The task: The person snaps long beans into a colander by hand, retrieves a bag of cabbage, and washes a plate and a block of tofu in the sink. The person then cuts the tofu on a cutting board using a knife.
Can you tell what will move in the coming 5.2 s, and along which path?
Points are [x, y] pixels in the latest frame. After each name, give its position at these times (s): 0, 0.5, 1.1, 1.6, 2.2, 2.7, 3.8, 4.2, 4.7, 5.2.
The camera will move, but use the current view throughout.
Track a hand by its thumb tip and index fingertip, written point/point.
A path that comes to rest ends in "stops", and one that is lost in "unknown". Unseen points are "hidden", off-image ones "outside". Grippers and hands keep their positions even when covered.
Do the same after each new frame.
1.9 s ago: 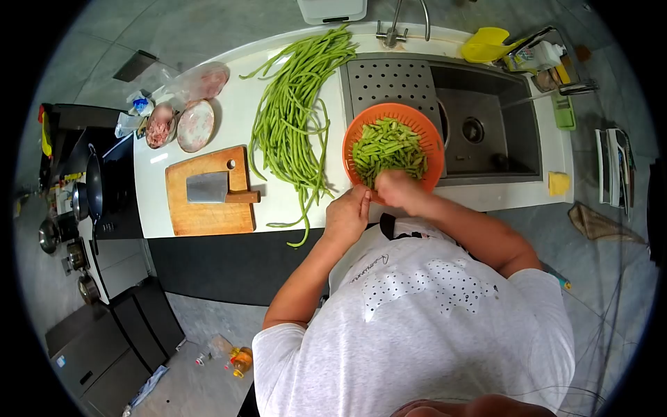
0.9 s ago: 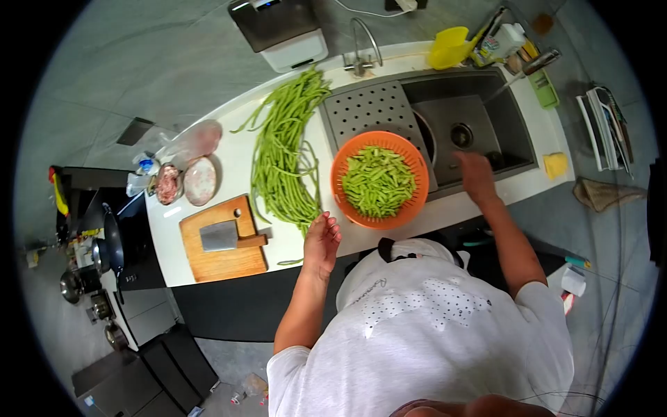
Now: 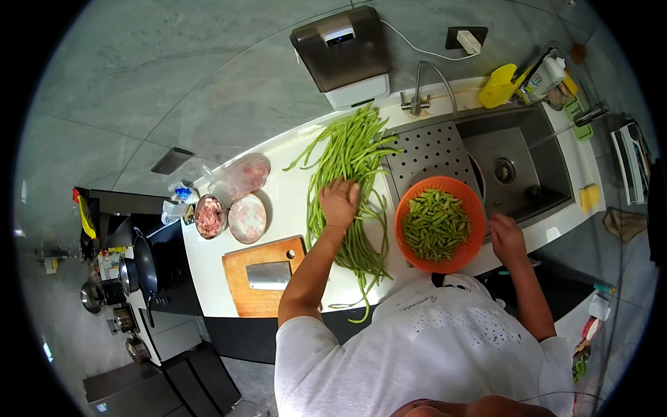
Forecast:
long green bean: hidden [314, 161] [399, 263] [429, 250] [444, 261] [445, 262] [432, 260] [433, 263] [430, 264] [423, 249]
left hand: [357, 184]/[349, 176] [309, 171]/[307, 170] [394, 266]/[388, 246] [415, 264]/[413, 259] [437, 268]/[433, 266] [438, 267]/[434, 266] [429, 267]/[424, 265] [430, 266]/[425, 260] [429, 267]/[428, 259] [427, 257]/[423, 237]
right hand: [493, 226]/[492, 220] [464, 223]/[458, 212] [425, 252]/[426, 244] [454, 246]/[447, 230] [494, 223]/[491, 214] [469, 226]/[468, 227] [458, 237]/[452, 220] [451, 234]/[446, 240] [443, 266]/[445, 261] [448, 240]/[443, 227]

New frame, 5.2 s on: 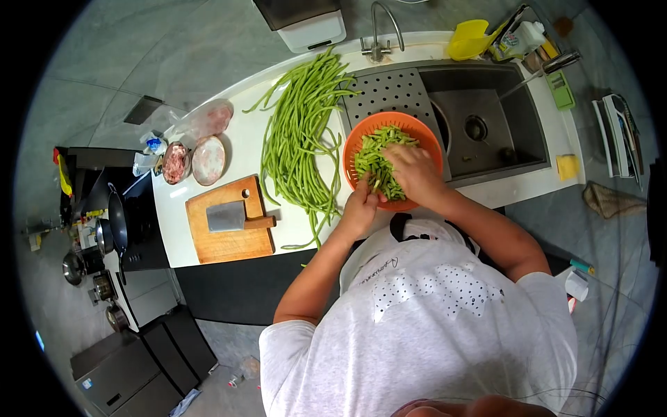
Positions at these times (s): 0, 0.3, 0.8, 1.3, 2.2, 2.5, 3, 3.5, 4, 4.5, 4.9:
long green bean: [369, 180] [378, 192] [383, 187] [372, 166] [363, 150] hidden hidden hidden hidden hidden hidden
long green bean: hidden hidden hidden hidden hidden hidden [287, 76] [274, 111] [322, 197] [354, 224] [376, 219]
left hand: [373, 189]/[370, 168] [375, 196]/[377, 183] [382, 187]/[381, 181] [365, 156]/[357, 153] [363, 145]/[360, 126] [349, 110]/[356, 110] [286, 78]/[284, 76] [238, 123]/[241, 123] [300, 201]/[292, 193] [356, 180]/[364, 173] [385, 173]/[389, 171]
right hand: [394, 169]/[388, 155] [389, 190]/[386, 182] [389, 186]/[392, 182] [380, 170]/[376, 157] [382, 149]/[387, 137] [427, 121]/[427, 118] [438, 139]/[438, 132] [351, 129]/[344, 100] [351, 158]/[348, 173] [377, 184]/[378, 172] [399, 170]/[406, 181]

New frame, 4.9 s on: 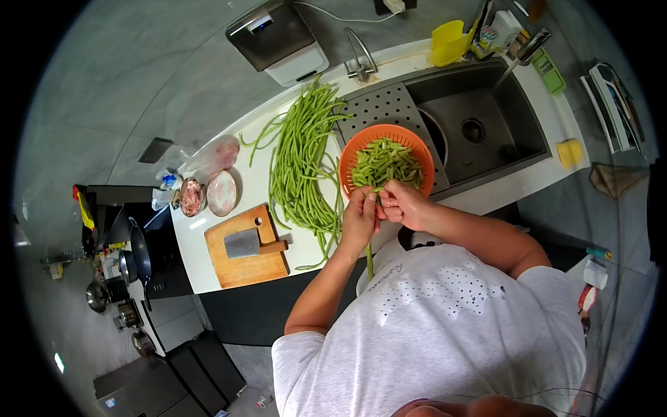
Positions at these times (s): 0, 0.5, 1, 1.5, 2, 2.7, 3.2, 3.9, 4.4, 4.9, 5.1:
long green bean: [370, 235] [346, 207] [376, 240] [362, 235] [365, 225] [371, 225] [352, 204] [376, 194] [370, 207] [374, 224] [379, 220]
left hand: [373, 191]/[378, 188] [321, 160]/[334, 156] [386, 187]/[385, 178] [359, 187]/[363, 186] [371, 190]/[366, 172] [366, 179]/[378, 184] [353, 177]/[362, 177] [374, 191]/[377, 196] [372, 193]/[379, 196] [380, 192]/[387, 198] [369, 180]/[381, 187]
right hand: [387, 186]/[393, 196] [446, 171]/[441, 168] [384, 181]/[377, 174] [374, 169]/[372, 181] [367, 191]/[365, 181] [387, 208]/[389, 204] [447, 158]/[443, 145] [386, 185]/[385, 195] [383, 170]/[378, 154] [389, 195]/[392, 193] [391, 216]/[394, 214]

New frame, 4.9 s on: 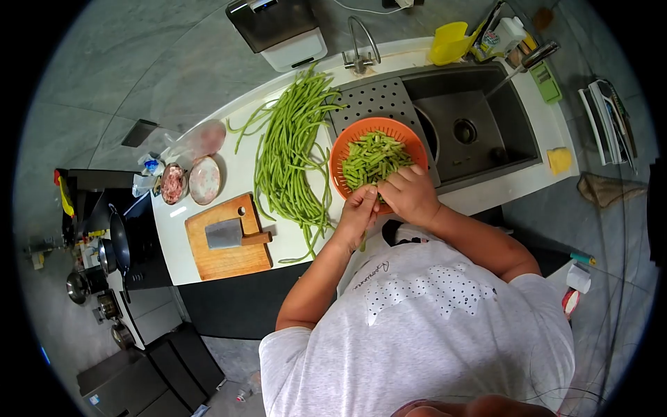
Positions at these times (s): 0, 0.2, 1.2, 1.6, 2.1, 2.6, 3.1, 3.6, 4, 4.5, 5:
long green bean: [368, 219] [373, 215] [375, 203] [350, 179] [367, 196] [375, 182] [353, 176] [369, 197] [363, 166] [375, 174] hidden
left hand: [375, 186]/[382, 192] [364, 173]/[375, 181] [375, 200]/[372, 197] [352, 183]/[353, 173] [364, 190]/[371, 194] [367, 188]/[368, 180] [354, 179]/[351, 166] [371, 192]/[371, 190] [351, 162]/[361, 165] [374, 168]/[377, 165] [390, 192]/[390, 188]
right hand: [385, 189]/[389, 187] [386, 212]/[389, 210] [374, 206]/[384, 202] [401, 177]/[401, 167] [377, 195]/[375, 189] [376, 183]/[378, 186] [388, 171]/[377, 156] [375, 192]/[373, 183] [381, 174]/[378, 186] [389, 177]/[388, 168] [401, 196]/[403, 191]

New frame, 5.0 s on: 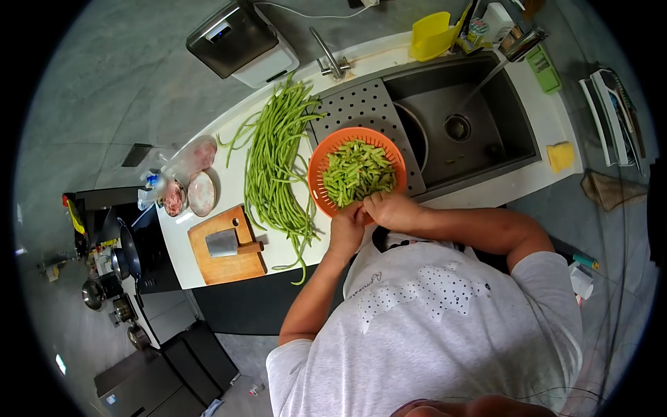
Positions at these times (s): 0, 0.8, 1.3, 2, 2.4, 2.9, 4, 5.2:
orange plastic colander: [356, 174] [358, 174] [359, 169] [359, 169] [365, 169] [521, 277] [554, 310] [554, 310]
left hand: [364, 206]/[364, 202] [347, 201]/[343, 192] [330, 209]/[315, 201] [330, 212]/[334, 211] [325, 215]/[331, 211] [368, 230]/[371, 225] [248, 157]/[241, 148] [271, 97]/[269, 95]
right hand: [375, 210]/[376, 205] [492, 116]/[491, 116] [487, 62]/[477, 59] [428, 184]/[433, 185] [386, 189]/[384, 182] [504, 301]/[505, 292] [397, 226]/[394, 224] [332, 196]/[330, 192]

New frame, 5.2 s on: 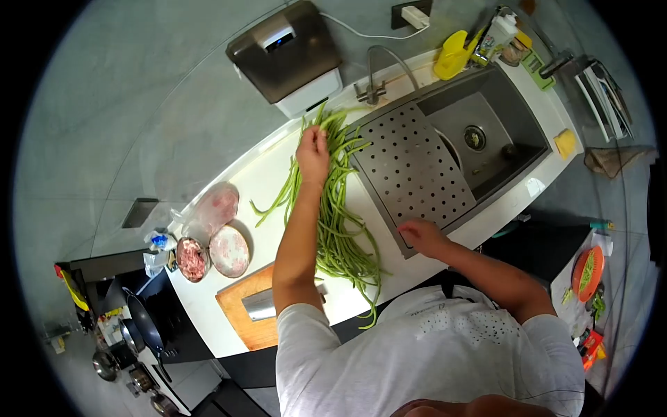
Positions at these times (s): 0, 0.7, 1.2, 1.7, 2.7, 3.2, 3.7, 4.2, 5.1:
long green bean: [320, 121] [481, 226] [504, 280] [492, 240] [487, 277] [511, 247] [551, 295] [569, 324] hidden
left hand: [323, 130]/[320, 127] [491, 218]/[490, 197] [511, 211]/[508, 220] [481, 189]/[483, 190] [498, 216]/[501, 216] [530, 218]/[530, 215] unknown
right hand: [407, 228]/[403, 224] [515, 213]/[516, 211] [549, 179]/[546, 185] [501, 260]/[502, 257] [514, 230]/[515, 222] [528, 249]/[530, 250] unknown

